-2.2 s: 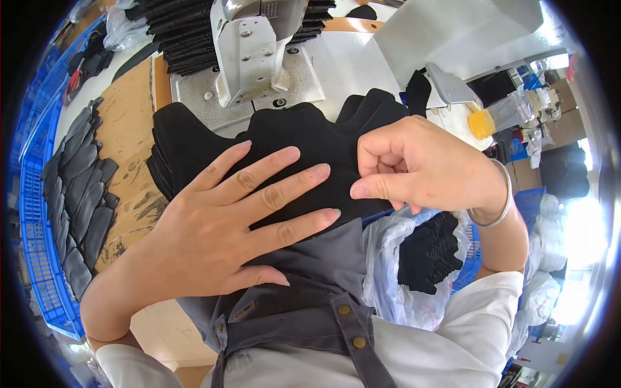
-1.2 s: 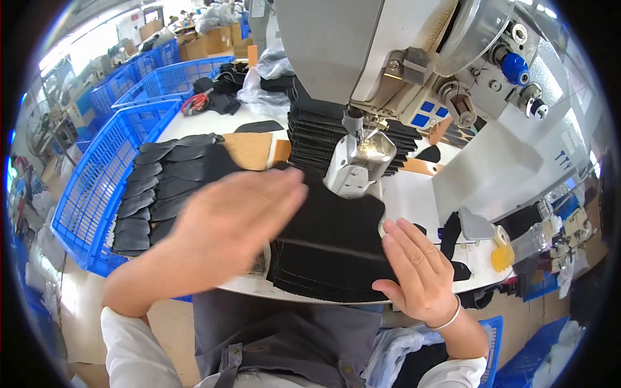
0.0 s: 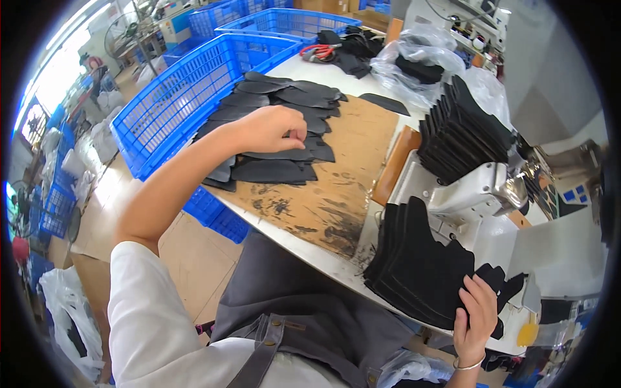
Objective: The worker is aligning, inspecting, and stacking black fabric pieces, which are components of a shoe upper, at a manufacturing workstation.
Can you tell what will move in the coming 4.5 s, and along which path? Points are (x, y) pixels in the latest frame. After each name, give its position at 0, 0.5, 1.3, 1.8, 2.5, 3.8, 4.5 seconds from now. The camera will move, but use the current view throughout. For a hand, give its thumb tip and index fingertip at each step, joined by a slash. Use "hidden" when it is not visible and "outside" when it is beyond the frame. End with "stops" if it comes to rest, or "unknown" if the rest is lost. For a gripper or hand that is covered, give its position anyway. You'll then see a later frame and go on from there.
black fabric shoe upper panel: (439, 267) (439, 267) (439, 267) (439, 267) (457, 267) (451, 260) (449, 262)
small black oval reinforcement piece: hidden (258, 152) (369, 220) (468, 284) (451, 291) (443, 290) (443, 289)
left hand: (300, 145)/(295, 139) (246, 159)/(246, 152) (447, 215)/(467, 209) (445, 282)/(440, 269) (432, 299)/(422, 274) (423, 293)/(419, 267) (421, 278)/(406, 259)
right hand: (459, 307)/(462, 293) (465, 312)/(467, 294) (438, 246)/(461, 200) (477, 294)/(493, 268) (444, 311)/(460, 286) (434, 312)/(458, 281) (439, 314)/(463, 282)

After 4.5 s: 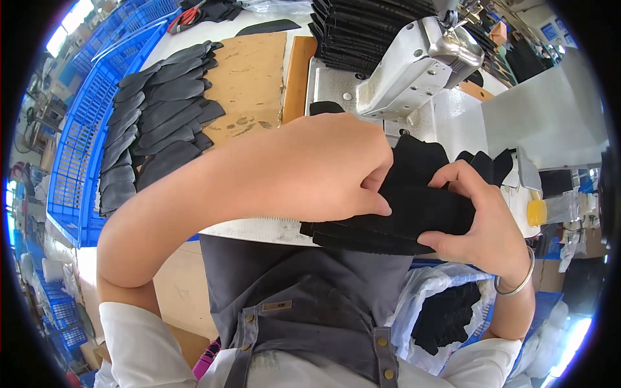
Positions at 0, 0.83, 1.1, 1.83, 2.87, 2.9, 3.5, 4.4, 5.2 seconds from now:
black fabric shoe upper panel: (409, 170) (413, 180) (421, 184) (423, 190) outside outside outside (466, 31) outside
left hand: (379, 206)/(348, 191) (375, 275)/(418, 229) (372, 276)/(411, 231) (358, 266)/(407, 231) (147, 23)/outside outside outside (349, 3)/outside (192, 165)/(188, 143)
right hand: (427, 238)/(440, 188) (460, 212)/(467, 224) (459, 223)/(469, 228) (454, 230)/(472, 230) (410, 250)/(427, 202) (406, 252)/(421, 201) (401, 246)/(417, 193) (398, 245)/(416, 193) (416, 243)/(428, 189)

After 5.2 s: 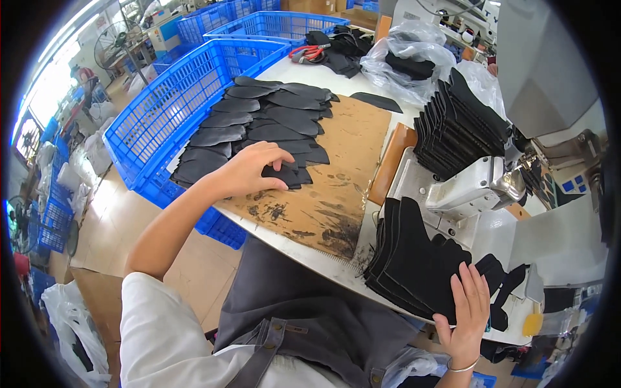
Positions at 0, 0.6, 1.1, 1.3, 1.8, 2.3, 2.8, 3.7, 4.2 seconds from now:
black fabric shoe upper panel: (432, 272) (432, 272) (432, 272) (432, 272) (456, 268) (452, 267) (452, 267) stops
small black oval reinforcement piece: (277, 178) (267, 188) (315, 336) (363, 332) (449, 289) (447, 289) (446, 289) (441, 288) (439, 290)
left hand: (284, 187)/(287, 167) (259, 195)/(257, 192) (291, 334)/(315, 330) (334, 350)/(362, 338) (439, 290)/(430, 274) (430, 301)/(416, 265) (424, 301)/(416, 264) (415, 285)/(403, 260) (412, 285)/(412, 263)
right hand: (432, 314)/(455, 277) (428, 326)/(441, 303) (347, 339)/(349, 296) (354, 347)/(359, 328) (448, 302)/(453, 295) (440, 308)/(453, 298) (440, 305)/(453, 297) (435, 311)/(454, 294) (435, 311)/(457, 295)

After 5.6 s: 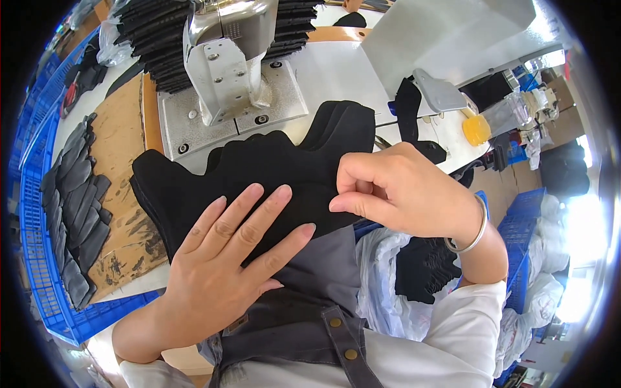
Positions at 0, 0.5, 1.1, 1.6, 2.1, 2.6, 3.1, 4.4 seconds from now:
black fabric shoe upper panel: (267, 179) (257, 183) (162, 173) (150, 83) (155, 23) outside outside hidden
small black oval reinforcement piece: hidden hidden hidden hidden hidden (88, 192) (89, 171) (251, 192)
left hand: (276, 289)/(302, 232) (279, 289)/(292, 213) (73, 243)/(61, 176) (120, 4)/outside (153, 13)/(149, 8) (90, 211)/(83, 202) (97, 171)/(86, 162) (108, 171)/(143, 163)
right hand: (337, 209)/(356, 197) (330, 234)/(312, 188) (343, 217)/(353, 161) (375, 173)/(376, 147) (367, 170)/(369, 148) (394, 159)/(391, 141) (396, 158)/(391, 140) (301, 245)/(288, 208)

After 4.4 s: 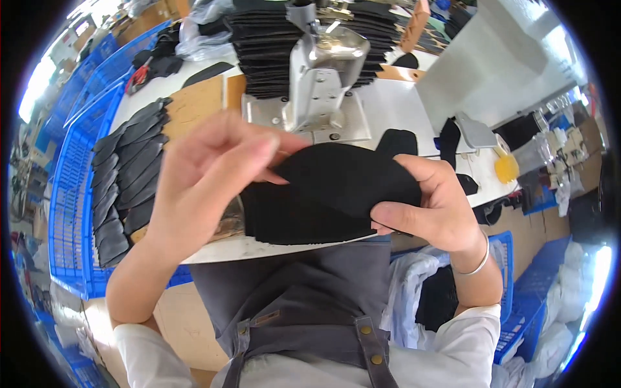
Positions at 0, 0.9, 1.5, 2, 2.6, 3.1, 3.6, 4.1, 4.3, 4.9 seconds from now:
black fabric shoe upper panel: (306, 223) (340, 167) (338, 149) (343, 157) (345, 159) (339, 161) (340, 160) (309, 163) (324, 164) (339, 174)
small black oval reinforcement piece: (347, 177) (354, 198) (348, 170) (351, 181) (352, 184) (346, 186) (343, 186) (371, 179) (355, 183) (361, 187)
left hand: (249, 134)/(272, 139) (344, 213)/(313, 213) (339, 191)/(301, 179) (335, 203)/(296, 177) (334, 202)/(300, 178) (312, 194)/(281, 182) (310, 191)/(285, 180) (339, 240)/(340, 171) (351, 253)/(339, 179) (342, 256)/(357, 206)
right hand: (373, 220)/(364, 197) (361, 223)/(362, 207) (354, 191)/(366, 176) (358, 200)/(372, 177) (357, 204)/(373, 177) (357, 206)/(374, 172) (360, 208)/(375, 174) (355, 206)/(374, 179) (371, 188)/(390, 184) (384, 192)/(409, 193)

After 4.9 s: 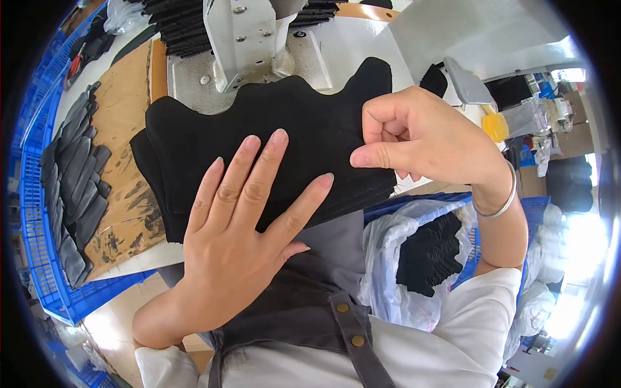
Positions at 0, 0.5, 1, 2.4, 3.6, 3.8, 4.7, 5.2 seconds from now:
black fabric shoe upper panel: (291, 136) (286, 132) (275, 123) outside outside outside hidden hidden
black fabric shoe upper panel: hidden hidden (290, 196) (290, 196) (290, 196) (290, 196) (290, 196) (274, 142)
small black oval reinforcement piece: hidden hidden hidden hidden (90, 106) (84, 105) (274, 127) (291, 182)
left hand: (303, 246)/(316, 181) (295, 243)/(318, 174) (216, 196)/(222, 110) outside (95, 114)/(84, 111) (73, 113)/(70, 116) (211, 120)/(229, 43) (273, 207)/(213, 200)
right hand: (353, 162)/(389, 160) (359, 177)/(360, 123) (354, 184)/(327, 137) (379, 145)/(382, 118) (429, 130)/(422, 119) (424, 130)/(416, 121) (318, 203)/(320, 186) (314, 206)/(325, 171)

